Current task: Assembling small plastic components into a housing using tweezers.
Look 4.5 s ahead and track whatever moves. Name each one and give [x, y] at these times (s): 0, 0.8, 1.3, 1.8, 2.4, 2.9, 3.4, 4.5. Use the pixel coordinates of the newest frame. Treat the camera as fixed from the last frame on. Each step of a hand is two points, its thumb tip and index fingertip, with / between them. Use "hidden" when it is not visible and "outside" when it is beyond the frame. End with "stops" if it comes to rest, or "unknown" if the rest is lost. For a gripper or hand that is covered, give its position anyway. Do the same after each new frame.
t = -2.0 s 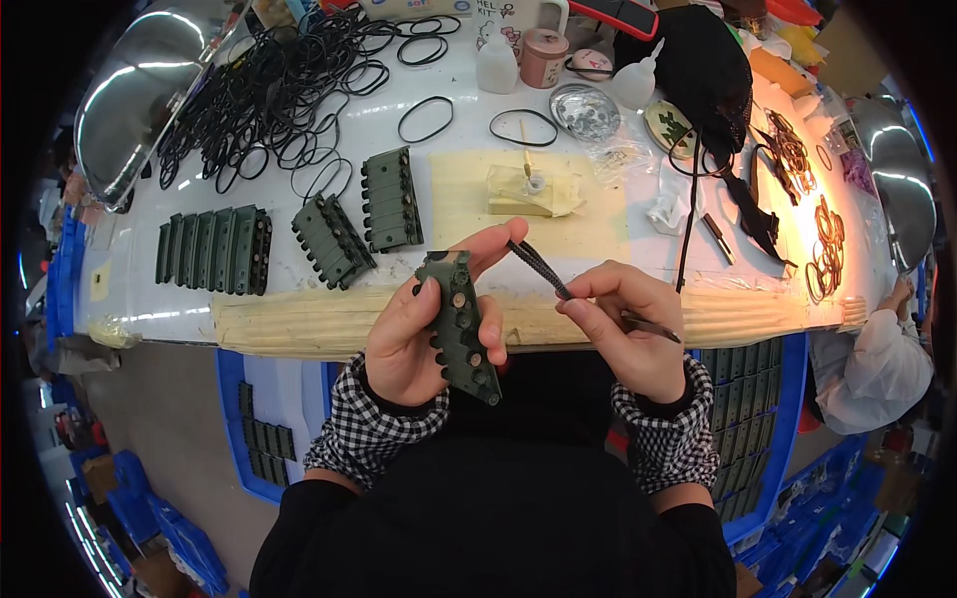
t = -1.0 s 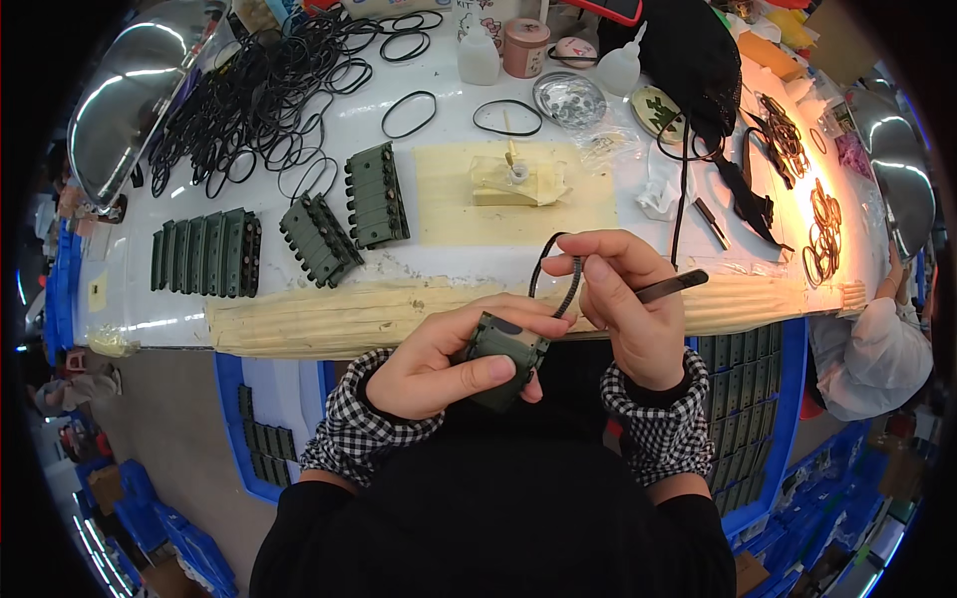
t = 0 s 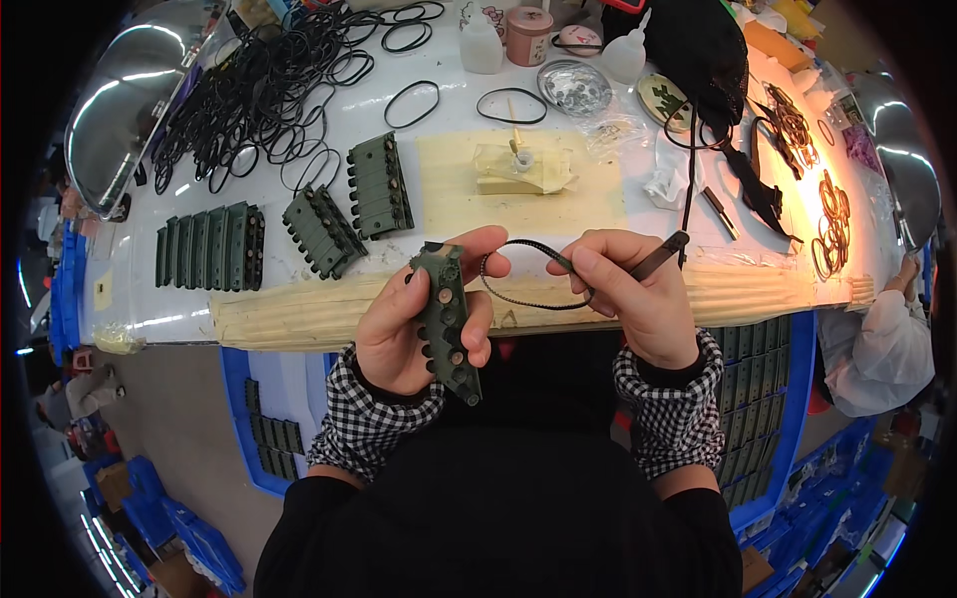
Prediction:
green camouflage toy tank chassis: [447, 321] [450, 333] [485, 344] [471, 355] [437, 328] [442, 333] [447, 340] [436, 330]
black rubber track loop: [535, 275] [538, 282] [556, 238] [548, 319] [532, 288] [536, 283] [539, 299] [537, 292]
metal tweezers: [655, 259] [659, 254] [656, 296] [647, 307] [653, 271] [660, 262] [657, 265] [651, 272]
left hand: [406, 263]/[491, 228] [410, 279]/[504, 241] [472, 316]/[538, 266] [454, 325]/[531, 310] [396, 270]/[488, 235] [412, 277]/[493, 241] [422, 295]/[506, 254] [405, 262]/[489, 232]
right hand: [579, 253]/[560, 270] [580, 253]/[557, 265] [560, 279]/[565, 270] [563, 284]/[553, 259] [573, 268]/[548, 283] [576, 258]/[543, 246] [575, 257]/[540, 243] [570, 263]/[548, 273]

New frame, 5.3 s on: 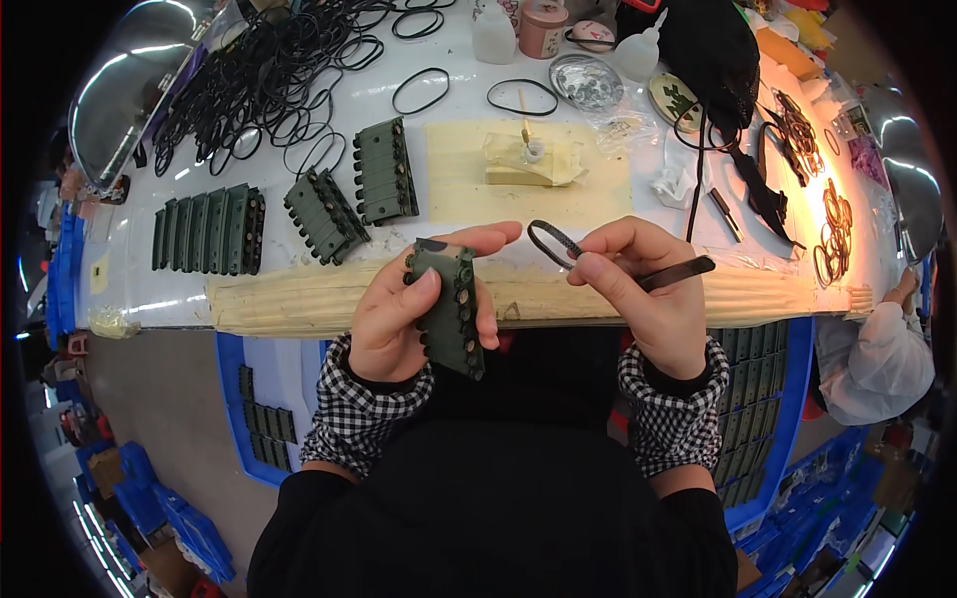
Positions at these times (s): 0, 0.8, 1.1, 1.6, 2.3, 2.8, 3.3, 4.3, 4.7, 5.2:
green camouflage toy tank chassis: [449, 308] [487, 347] [490, 349] [489, 349] [493, 289] [488, 288] [476, 275] [466, 284] [469, 277] [471, 272]
black rubber track loop: [555, 247] [554, 300] [556, 298] [556, 295] [540, 313] [520, 300] [484, 264] [468, 266] [512, 283] [504, 265]
metal tweezers: [673, 275] [647, 333] [658, 331] [658, 325] [641, 302] [604, 275] [578, 289] [579, 337] [598, 313] [531, 365]
left hand: [429, 266]/[497, 231] [491, 352]/[541, 322] [499, 356]/[544, 323] [502, 358]/[545, 321] [483, 267]/[506, 251] [481, 267]/[497, 240] [444, 247]/[479, 221] [441, 253]/[480, 231] [487, 281]/[486, 238] [489, 278]/[494, 241]
right hand: [578, 260]/[572, 254] [571, 282]/[551, 265] [575, 273]/[560, 259] [573, 270]/[560, 258] [549, 276]/[550, 264] [527, 265]/[537, 265] [516, 271]/[521, 256] [508, 286]/[496, 258] [511, 282]/[526, 290] [505, 298]/[523, 308]

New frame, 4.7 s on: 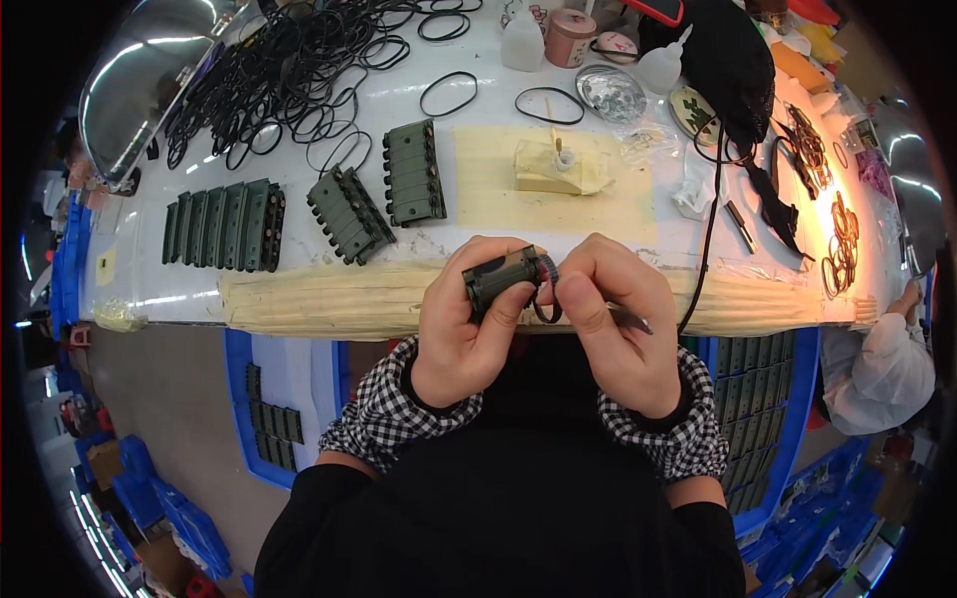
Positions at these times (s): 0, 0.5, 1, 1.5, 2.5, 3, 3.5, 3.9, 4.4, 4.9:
green camouflage toy tank chassis: [502, 281] [505, 276] [489, 286] [492, 289] [486, 287] [482, 285] [486, 291] [488, 293] [488, 302] [482, 304]
black rubber track loop: [546, 289] [537, 271] [496, 292] [483, 295] [501, 304] [506, 302] [498, 305] [499, 309] [489, 318] [481, 323]
metal tweezers: [630, 320] [564, 369] [501, 411] [481, 431] [568, 388] [553, 388] [569, 390] [562, 402] [570, 411] [563, 421]
left hand: [520, 285]/[520, 243] [523, 283]/[527, 247] [476, 262]/[516, 263] [463, 252]/[508, 258] [435, 252]/[502, 255] [457, 257]/[511, 251] [442, 248]/[502, 252] [458, 250]/[504, 256] [445, 260]/[492, 267] [436, 275]/[489, 272]
right hand: [548, 287]/[560, 295] [537, 303]/[554, 314] [482, 336]/[521, 348] [462, 347]/[511, 359] [531, 301]/[526, 274] [544, 306]/[534, 273] [541, 313]/[519, 281] [545, 322]/[521, 288] [530, 334]/[515, 297] [527, 339]/[512, 302]

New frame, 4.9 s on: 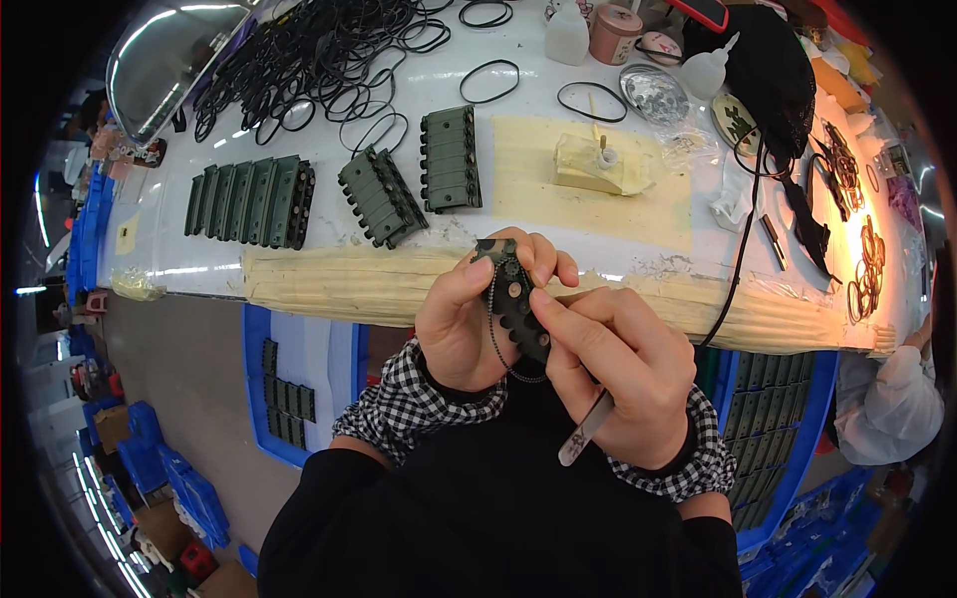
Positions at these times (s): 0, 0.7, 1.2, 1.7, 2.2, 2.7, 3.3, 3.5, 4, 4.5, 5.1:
green camouflage toy tank chassis: [514, 299] [516, 299] [513, 284] [509, 289] [513, 290] [507, 292] [503, 282] [504, 281] [513, 283] [518, 284] [522, 283]
black rubber track loop: [511, 318] [520, 317] [516, 288] [516, 299] [522, 297] [519, 299] [511, 286] [521, 283] [537, 282] [538, 283] [545, 282]
metal tweezers: [586, 426] [601, 419] [550, 424] [608, 409] [572, 411] [571, 415] [627, 412] [625, 425] [633, 407] [653, 374] [620, 405]
left hand: [469, 266]/[524, 267] [484, 268]/[532, 260] [481, 249]/[524, 253] [476, 248]/[506, 246] [489, 269]/[530, 260] [486, 280]/[524, 264] [466, 243]/[501, 232] [472, 234]/[506, 223] [485, 232]/[523, 223] [491, 230]/[533, 222] [490, 223]/[542, 227]
right hand: [557, 338]/[546, 300] [564, 329]/[552, 294] [525, 349]/[541, 341] [533, 361]/[555, 351] [517, 336]/[542, 327] [521, 335]/[538, 332] [550, 362]/[544, 340] [561, 350]/[553, 329] [574, 341]/[576, 319] [569, 356]/[572, 337] [571, 356]/[582, 344]

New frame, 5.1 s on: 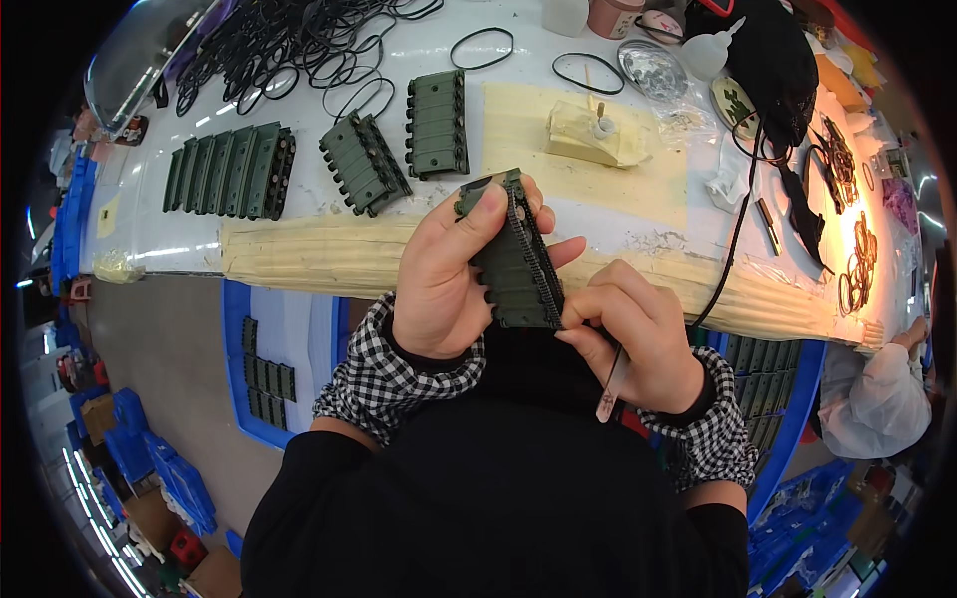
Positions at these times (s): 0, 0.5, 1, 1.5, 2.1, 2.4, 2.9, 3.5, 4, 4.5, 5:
green camouflage toy tank chassis: [513, 251] [520, 249] [518, 249] [501, 231] [487, 230] [487, 226] [498, 237] [500, 242] [505, 245] [487, 246] [474, 239]
black rubber track loop: [537, 251] [543, 250] [536, 249] [513, 225] [509, 222] [508, 213] [505, 232] [510, 237] [514, 244] [512, 247] [509, 230]
metal tweezers: [613, 384] [624, 398] [605, 413] [621, 407] [644, 319] [654, 309] [629, 372] [615, 375] [620, 380] [620, 360] [609, 302]
left hand: [481, 186]/[536, 194] [481, 178]/[541, 184] [468, 182]/[529, 177] [426, 163]/[482, 144] [436, 175]/[495, 159] [442, 166]/[498, 155] [422, 170]/[485, 160] [432, 177]/[478, 166] [441, 206]/[489, 187] [469, 219]/[502, 208] [503, 252]/[509, 227]
right hand: [562, 332]/[575, 319] [567, 338]/[584, 324] [573, 333]/[588, 322] [541, 328]/[562, 311] [554, 296]/[564, 286] [554, 293]/[562, 282] [542, 315]/[567, 277] [535, 317]/[567, 275] [546, 318]/[571, 284] [550, 307]/[569, 275] [519, 275]/[530, 256]

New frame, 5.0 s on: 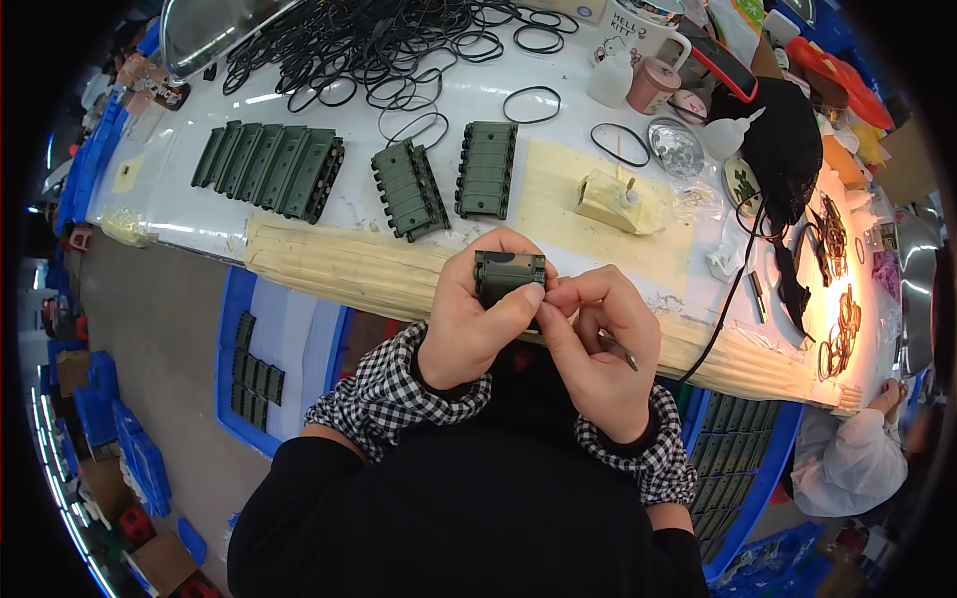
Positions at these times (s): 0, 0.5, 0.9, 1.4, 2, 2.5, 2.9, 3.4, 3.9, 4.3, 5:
green camouflage toy tank chassis: [510, 280] [522, 315] [516, 282] [508, 280] [511, 283] [535, 323] [536, 327] [535, 325] [532, 315] [511, 275] [530, 285]
black rubber track loop: [540, 277] [529, 317] [543, 282] [543, 275] [544, 280] [542, 326] [543, 330] [540, 328] [543, 319] [543, 271] [558, 283]
metal tweezers: [616, 348] [697, 286] [660, 205] [678, 220] [687, 227] [688, 291] [684, 292] [686, 289] [727, 267] [673, 239] [668, 336]
thin glue applicator needle: hidden hidden hidden [632, 194] [637, 196] [591, 264] [588, 262] [590, 262] [650, 212] [642, 194] [578, 279]
left hand: [534, 295]/[541, 274] [506, 268]/[536, 277] [530, 286]/[542, 273] [538, 300]/[532, 268] [529, 299]/[533, 276] [523, 273]/[560, 288] [522, 273]/[595, 273] [523, 273]/[562, 288] [528, 281]/[553, 286] [537, 293]/[529, 267] [549, 303]/[539, 275]
right hand: [541, 316]/[555, 302] [654, 222]/[653, 214] [637, 189]/[641, 176] [646, 189]/[653, 185] [661, 190]/[668, 186] [641, 236]/[621, 239] [632, 236]/[610, 246] [633, 234]/[616, 242] [677, 202]/[669, 208] [661, 186]/[670, 192] [590, 264]/[604, 265]

